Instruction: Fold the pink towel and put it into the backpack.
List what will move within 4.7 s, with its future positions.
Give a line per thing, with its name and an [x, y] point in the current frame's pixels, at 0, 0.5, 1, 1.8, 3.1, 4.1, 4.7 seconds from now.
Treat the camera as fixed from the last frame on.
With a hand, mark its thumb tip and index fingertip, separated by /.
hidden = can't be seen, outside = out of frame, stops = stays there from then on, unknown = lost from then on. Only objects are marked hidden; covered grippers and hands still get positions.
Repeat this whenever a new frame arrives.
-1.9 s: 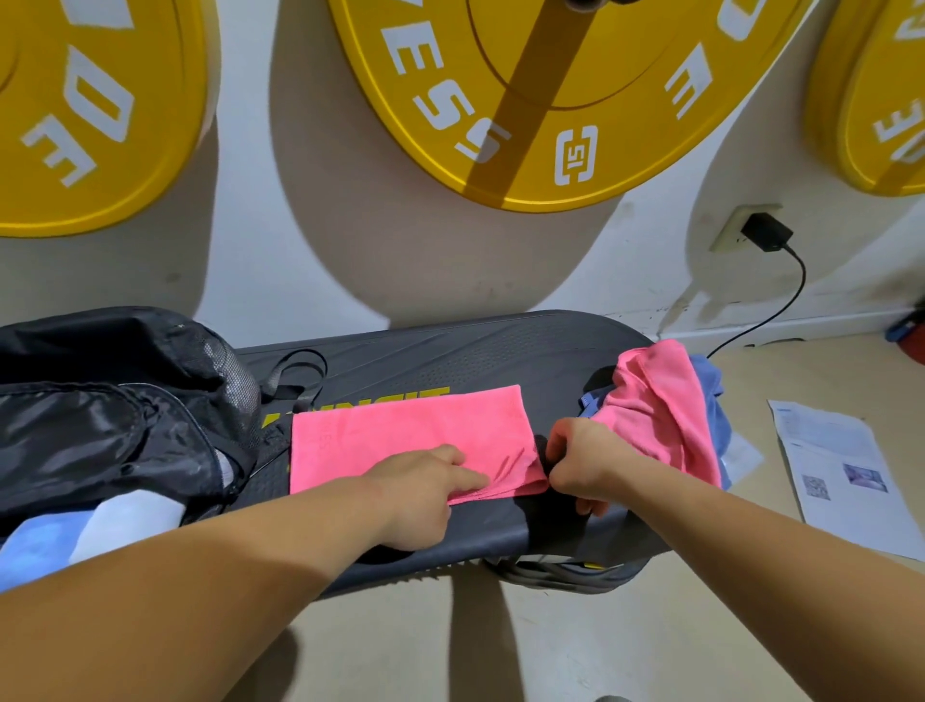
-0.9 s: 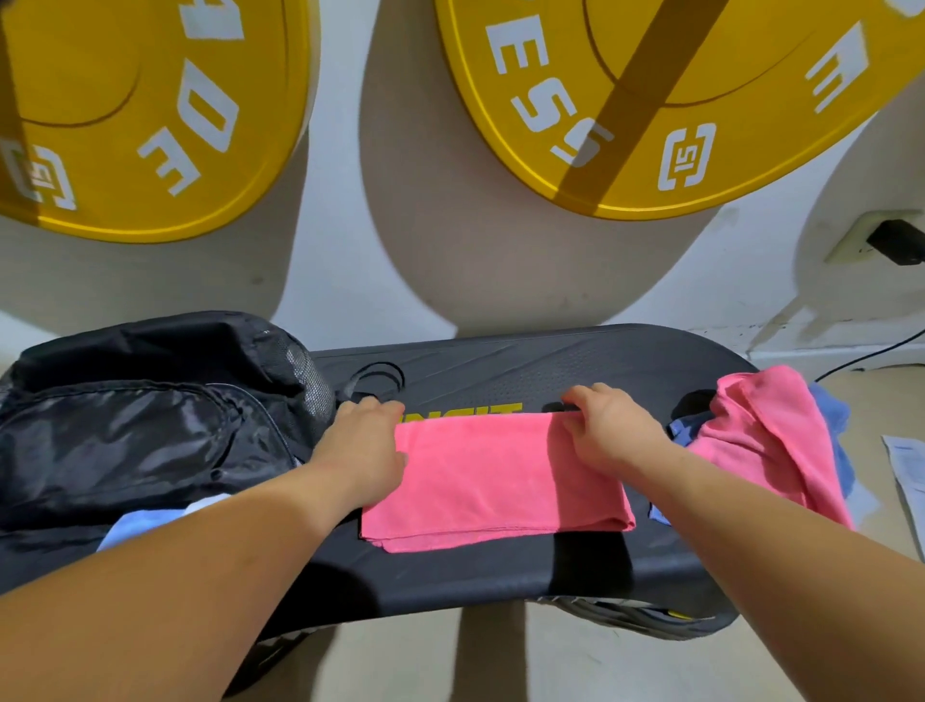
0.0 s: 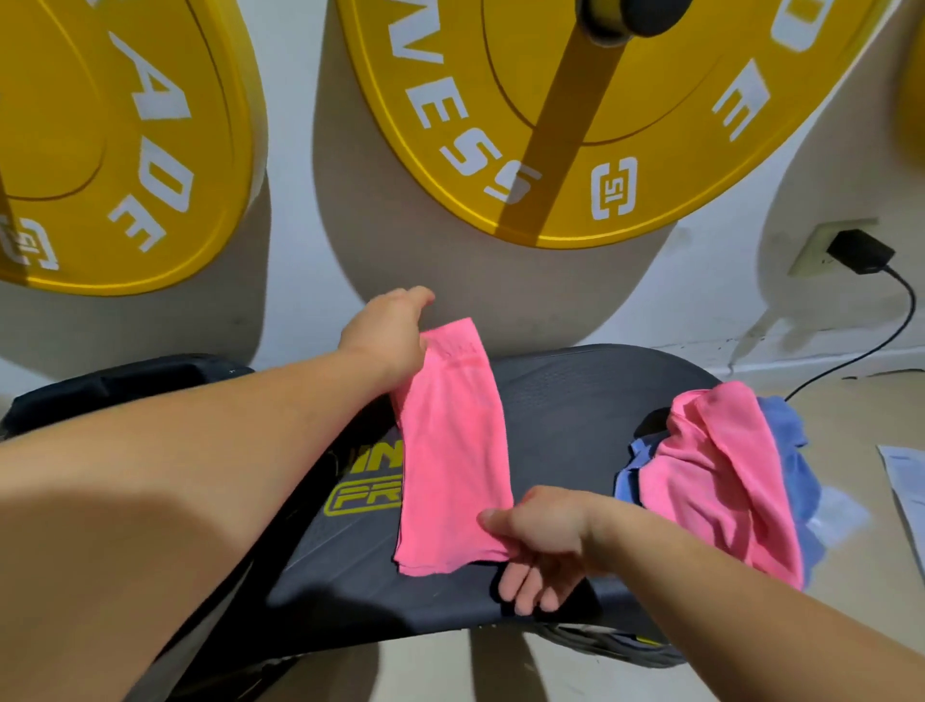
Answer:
pink towel: [454, 452] [458, 459] [450, 450] [431, 479] [433, 487] [440, 503] [437, 498]
left hand: [420, 339]/[427, 298] [417, 583]/[419, 567] [395, 539]/[396, 536] [374, 605]/[404, 605] [391, 573]/[406, 571] [389, 549]/[385, 539] [394, 569]/[412, 559]
right hand: [483, 520]/[501, 561] [485, 550]/[512, 530] [483, 548]/[482, 534] [474, 577]/[472, 571] [480, 552]/[476, 541] [484, 533]/[497, 528] [481, 558]/[484, 544]

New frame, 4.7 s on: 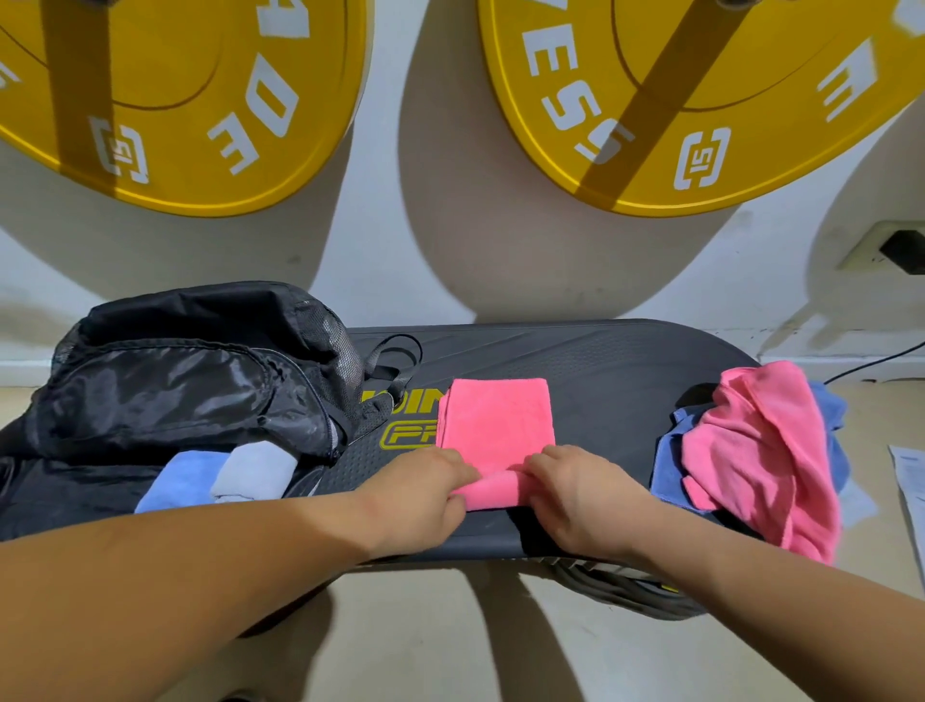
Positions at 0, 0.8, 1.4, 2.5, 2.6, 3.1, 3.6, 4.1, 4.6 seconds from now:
pink towel: [496, 440] [497, 442] [500, 464] [488, 472] [490, 478] [473, 500] outside [54, 508] [102, 484]
left hand: [455, 498]/[468, 493] [458, 486]/[469, 479] [453, 474]/[470, 468] [462, 474]/[458, 459] [463, 486]/[464, 480] [443, 512]/[449, 480] [44, 534]/[57, 491] [77, 536]/[65, 558] [122, 471]/[127, 463]
right hand: [536, 497]/[537, 486] [539, 512]/[542, 496] [532, 465]/[540, 466] [518, 455]/[514, 452] [521, 469]/[511, 462] [516, 500]/[511, 475] [181, 427]/[204, 395] [221, 430]/[240, 422] [198, 421]/[231, 403]

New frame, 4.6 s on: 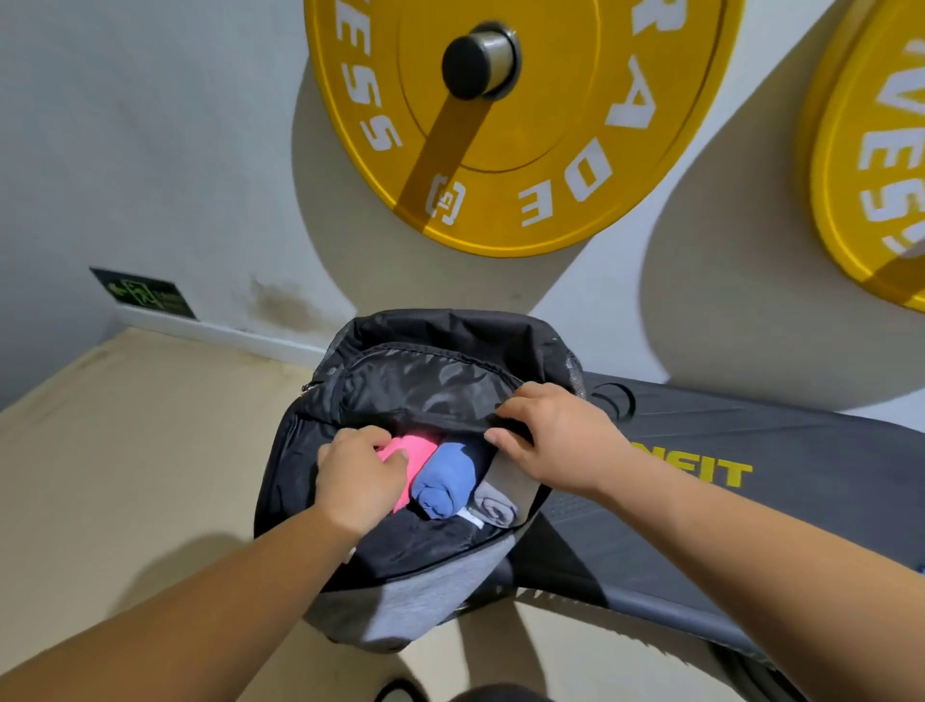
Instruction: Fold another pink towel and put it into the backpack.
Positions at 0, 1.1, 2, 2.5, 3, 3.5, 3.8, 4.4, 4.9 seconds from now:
pink towel: [409, 462] hidden [477, 478] stops
left hand: [403, 453]/[400, 446] outside outside [863, 549]/[804, 517] [778, 531]/[754, 522] [826, 514]/[789, 498] [774, 437]/[758, 425] [899, 491]/[895, 521] [879, 493]/[896, 521]
right hand: [488, 429]/[498, 418] outside outside outside outside outside outside [904, 489]/[891, 516] [903, 509]/[921, 530]

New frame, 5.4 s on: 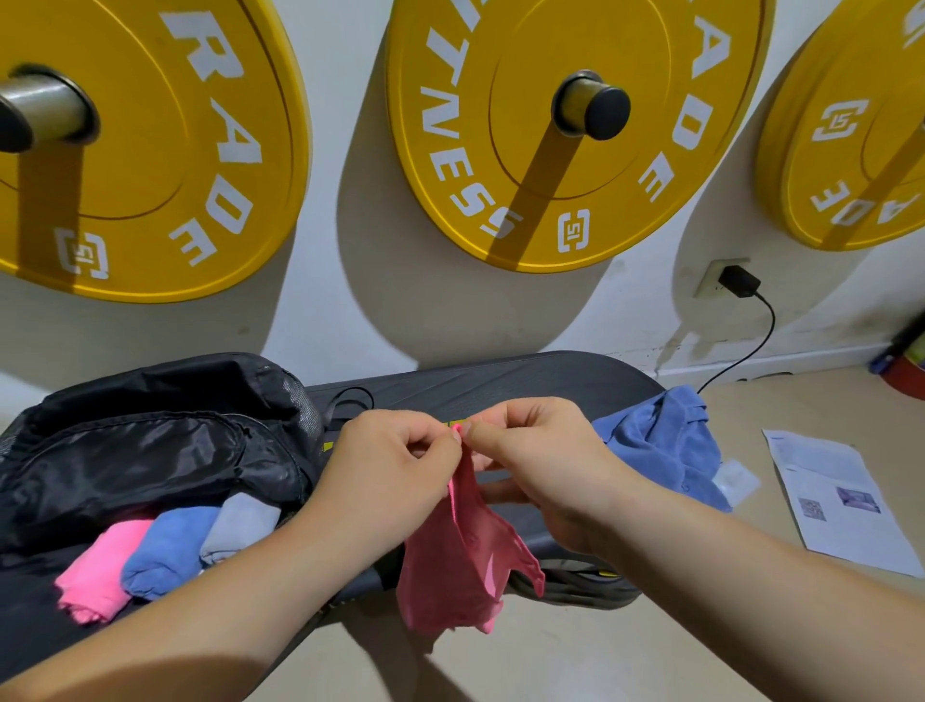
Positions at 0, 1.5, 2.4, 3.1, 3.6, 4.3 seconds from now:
pink towel: [457, 550] [438, 472] [370, 516] [428, 514] [418, 495] [467, 557]
left hand: [446, 435]/[462, 461] [361, 363]/[367, 374] [371, 398]/[371, 408] [391, 373]/[401, 382] [333, 364]/[336, 378] [341, 422]/[352, 434]
right hand: [464, 439]/[461, 455] [573, 415]/[572, 429] [565, 448]/[571, 433] [479, 505]/[460, 485] [563, 441]/[546, 453] [578, 396]/[581, 417]

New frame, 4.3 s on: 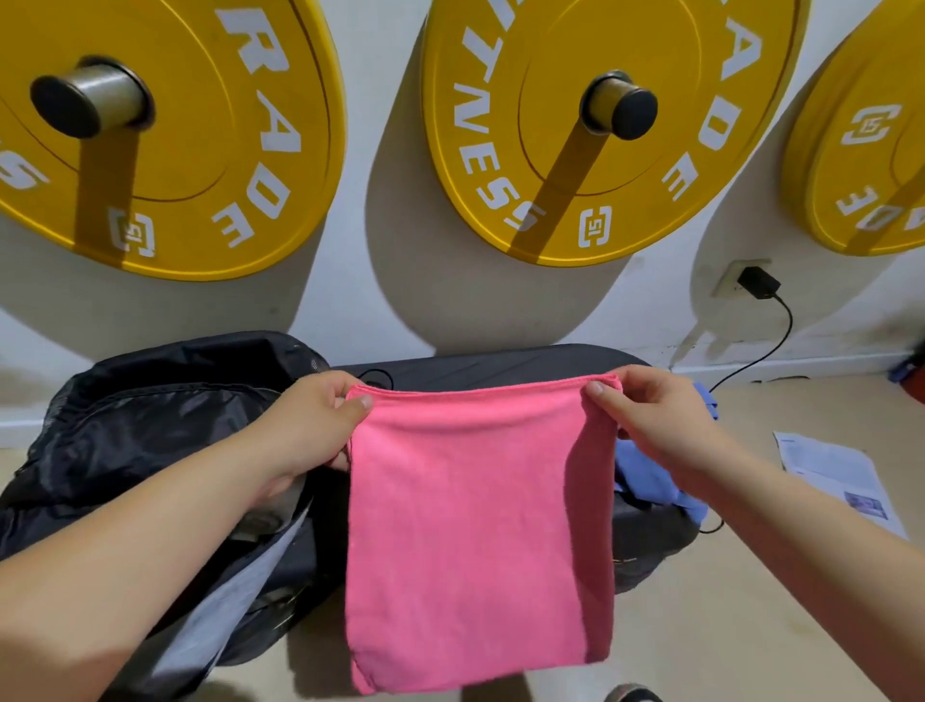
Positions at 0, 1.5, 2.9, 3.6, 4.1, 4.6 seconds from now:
pink towel: [480, 528] [480, 450] [479, 431] [465, 419] stops
left hand: [368, 399]/[378, 410] [411, 439]/[406, 432] [477, 474]/[466, 472] [438, 477]/[449, 471] [448, 488]/[447, 497] [429, 506]/[440, 500]
right hand: [591, 386]/[594, 406] [548, 407]/[559, 415] [512, 462]/[548, 461] [505, 476]/[495, 464] [508, 465]/[527, 477] [499, 468]/[500, 470]

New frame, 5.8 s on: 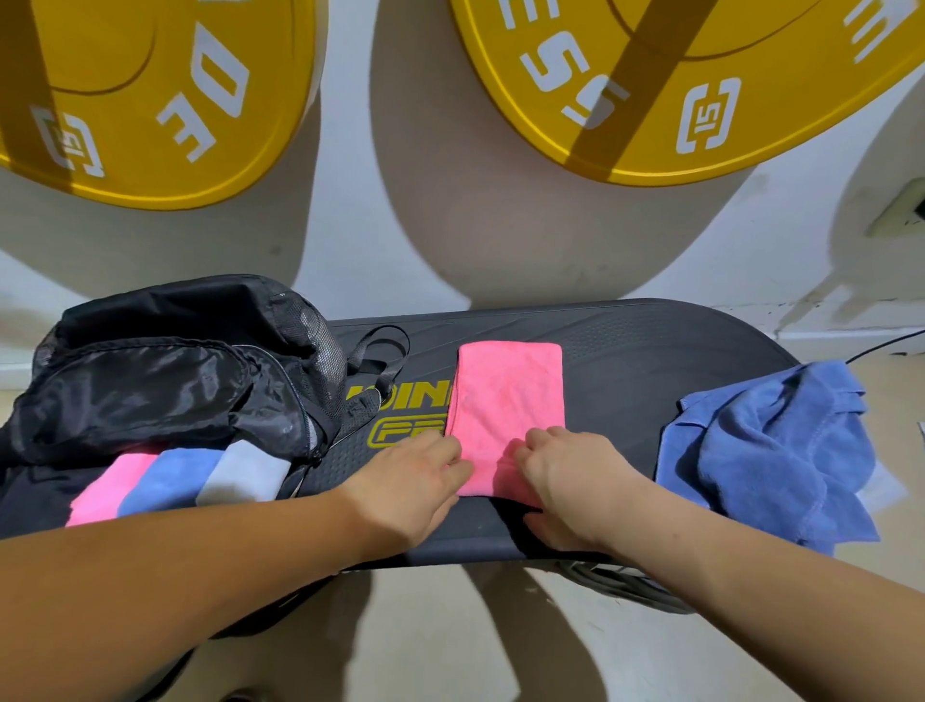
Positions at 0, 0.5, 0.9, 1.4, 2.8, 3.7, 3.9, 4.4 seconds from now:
pink towel: [507, 415] [502, 434] [498, 426] [491, 452] [485, 463] [482, 511] [466, 500] [140, 512]
left hand: [454, 492]/[456, 481] [449, 464]/[446, 462] [452, 502]/[456, 485] [439, 464]/[448, 465] [448, 431]/[461, 429] [454, 508]/[453, 503] [456, 500]/[438, 482] [125, 552]/[110, 515]
right hand: [521, 494]/[516, 454] [541, 464]/[552, 467] [519, 483]/[531, 464] [525, 451]/[542, 456] [501, 450]/[502, 438] [502, 507]/[510, 480] [486, 460]/[481, 444] [111, 428]/[164, 410]

